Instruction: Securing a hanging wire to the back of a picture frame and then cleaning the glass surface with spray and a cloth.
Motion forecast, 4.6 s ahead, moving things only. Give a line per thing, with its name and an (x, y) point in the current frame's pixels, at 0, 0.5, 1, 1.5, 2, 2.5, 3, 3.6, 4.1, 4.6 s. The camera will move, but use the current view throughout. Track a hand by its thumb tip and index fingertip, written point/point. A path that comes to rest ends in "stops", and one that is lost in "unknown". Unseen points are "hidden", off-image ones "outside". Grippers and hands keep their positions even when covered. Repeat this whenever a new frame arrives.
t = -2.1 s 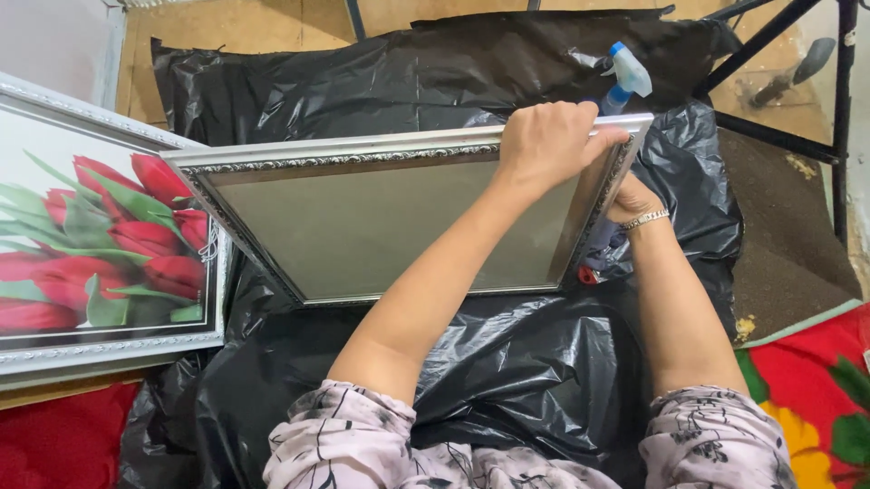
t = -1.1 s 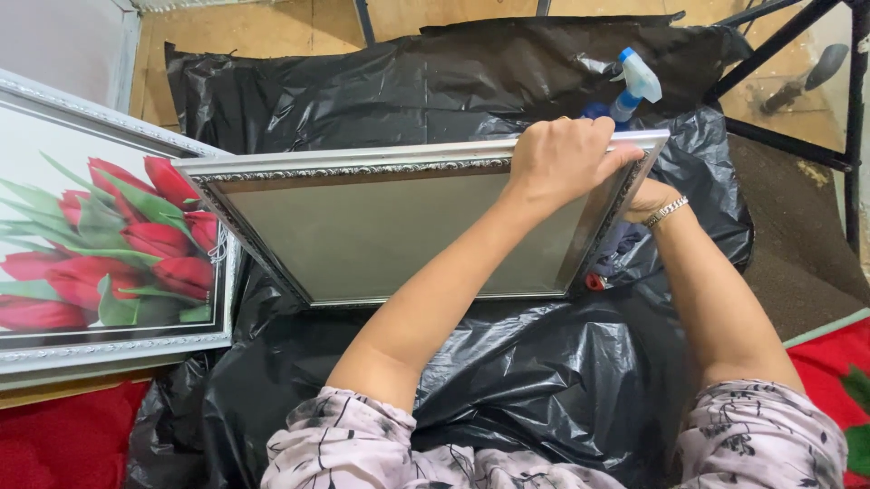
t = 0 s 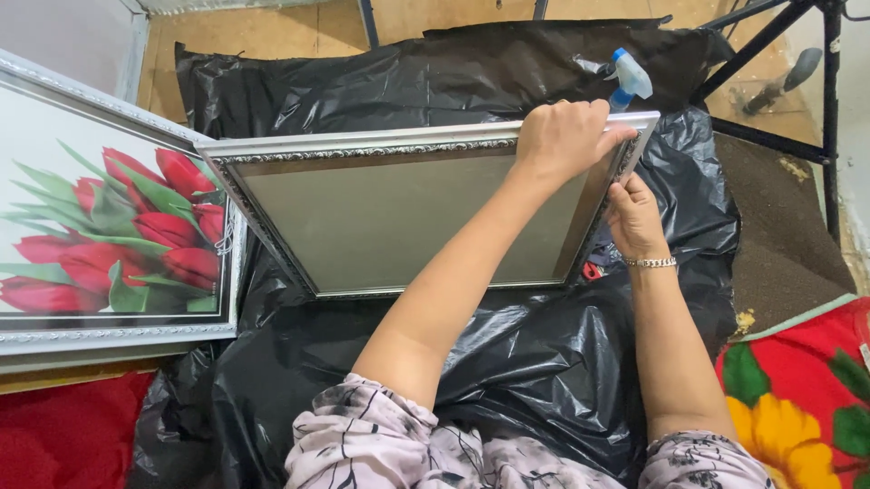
silver picture frame with blank backing: (432, 212) (432, 212) (438, 201) (439, 193) (439, 200) stops
blue spray bottle: (623, 92) (623, 92) (623, 92) (623, 92) (623, 92) (623, 92) (623, 92) (597, 118) (558, 227) (546, 257)
left hand: (628, 134)/(592, 127) (627, 133)/(591, 126) (380, 157)/(352, 135) (291, 230)/(300, 240) (315, 237)/(312, 245) (325, 244)/(313, 244) (328, 264)/(298, 261) (327, 258)/(294, 257) (333, 237)/(312, 227) (316, 266)/(305, 266)
right hand: (601, 172)/(611, 186) (611, 175)/(606, 180) (635, 160)/(620, 169) (606, 137)/(590, 141) (552, 158)/(563, 152) (554, 214)/(564, 202) (610, 156)/(615, 150) (612, 112)/(634, 104) (606, 175)/(614, 179) (539, 192)/(542, 201)

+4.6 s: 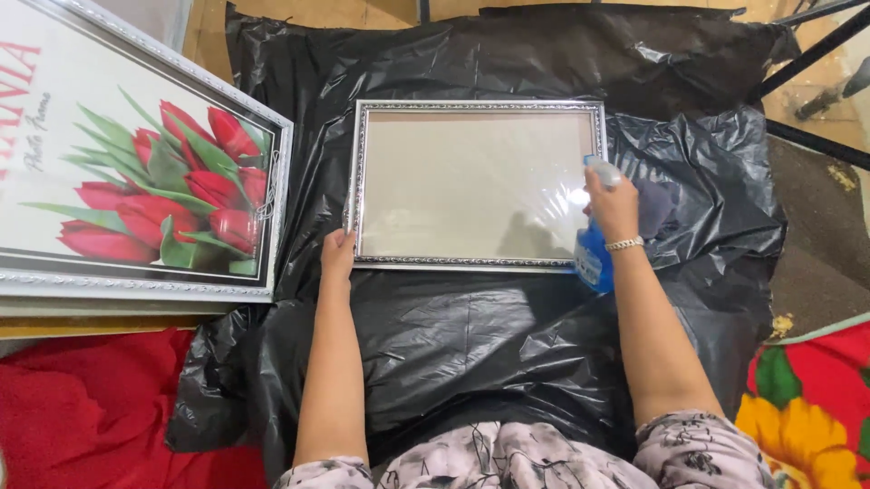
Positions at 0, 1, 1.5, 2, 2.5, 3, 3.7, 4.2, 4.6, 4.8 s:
blue spray bottle: (598, 234) (497, 243) (593, 226) (667, 148) (669, 103) (662, 97) (665, 106) stops
dark blue-grey cloth: (654, 206) (654, 206) (654, 206) (654, 206) (654, 206) (654, 206) (654, 205) (491, 189) (408, 208) (416, 219)
left hand: (354, 231)/(341, 231) (371, 237)/(355, 234) (370, 238)/(355, 234) (362, 234)/(345, 232) (363, 237)/(346, 231) (365, 238)/(346, 231) (368, 242)/(345, 233) (371, 240)/(347, 232) (373, 245)/(353, 226) (378, 249)/(356, 226)
right hand: (590, 171)/(591, 180) (461, 199)/(469, 209) (550, 204)/(553, 210) (669, 104)/(685, 95) (676, 66)/(704, 51) (675, 66)/(706, 41) (653, 207)/(663, 194) (501, 190)/(500, 153) (381, 232)/(380, 206) (415, 232)/(402, 211)

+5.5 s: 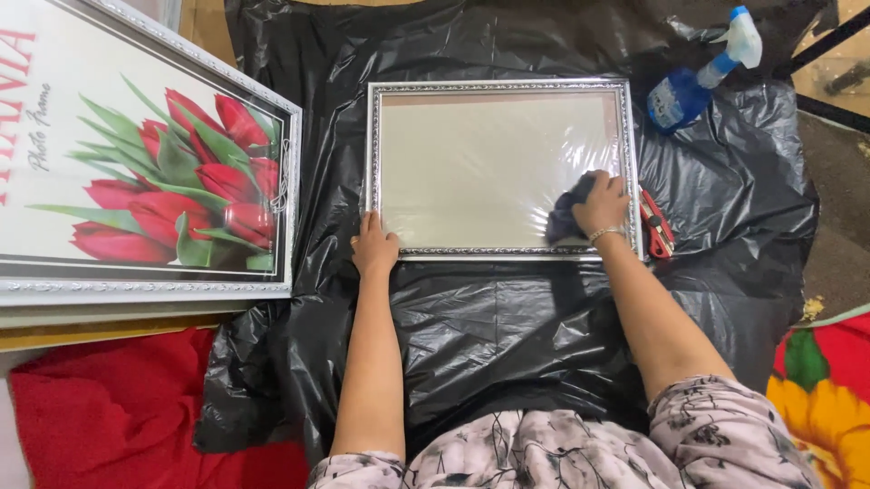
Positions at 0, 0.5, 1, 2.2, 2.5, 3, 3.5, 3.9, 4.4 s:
dark blue-grey cloth: (576, 209) (412, 229) (502, 213) (392, 176) (487, 133) (568, 128) (387, 124) (454, 100) (604, 99)
right hand: (582, 206)/(592, 177) (414, 240)/(402, 210) (512, 209)/(494, 195) (399, 200)/(377, 182) (500, 149)/(478, 136) (574, 135)/(581, 107) (388, 158)/(371, 128) (473, 126)/(447, 107) (617, 126)/(612, 96)

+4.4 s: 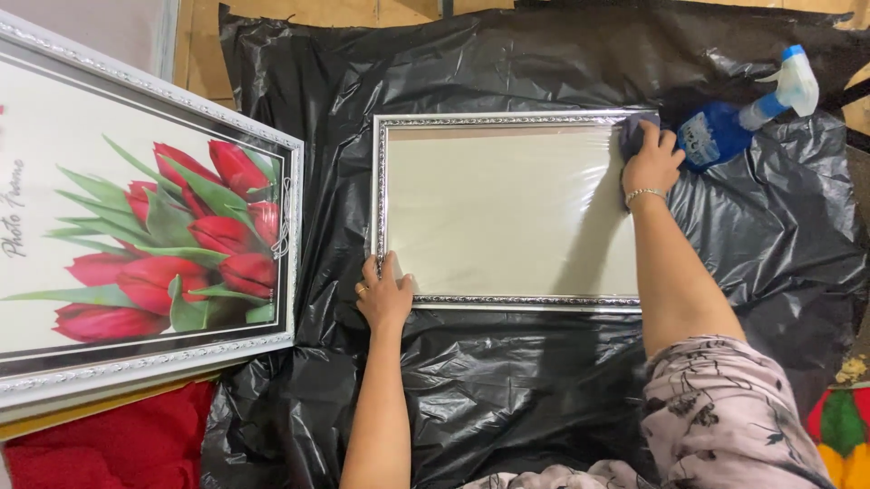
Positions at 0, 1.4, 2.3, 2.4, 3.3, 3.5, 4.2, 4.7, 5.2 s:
dark blue-grey cloth: (636, 141) (601, 179) (430, 202) (397, 219) (625, 229) (592, 220) (420, 258) (580, 229) (573, 259)
left hand: (407, 278)/(389, 257) (408, 277)/(391, 258) (411, 277)/(391, 257) (410, 278)/(391, 260) (407, 279)/(387, 256) (405, 277)/(380, 251) (396, 264)/(375, 254) (398, 265)/(375, 254) (383, 257)/(372, 251)
right hand: (647, 161)/(643, 129) (623, 192)/(611, 162) (413, 227)/(422, 205) (386, 249)/(389, 230) (624, 224)/(651, 203) (581, 234)/(602, 197) (415, 278)/(400, 259) (595, 251)/(584, 230) (574, 283)/(566, 265)

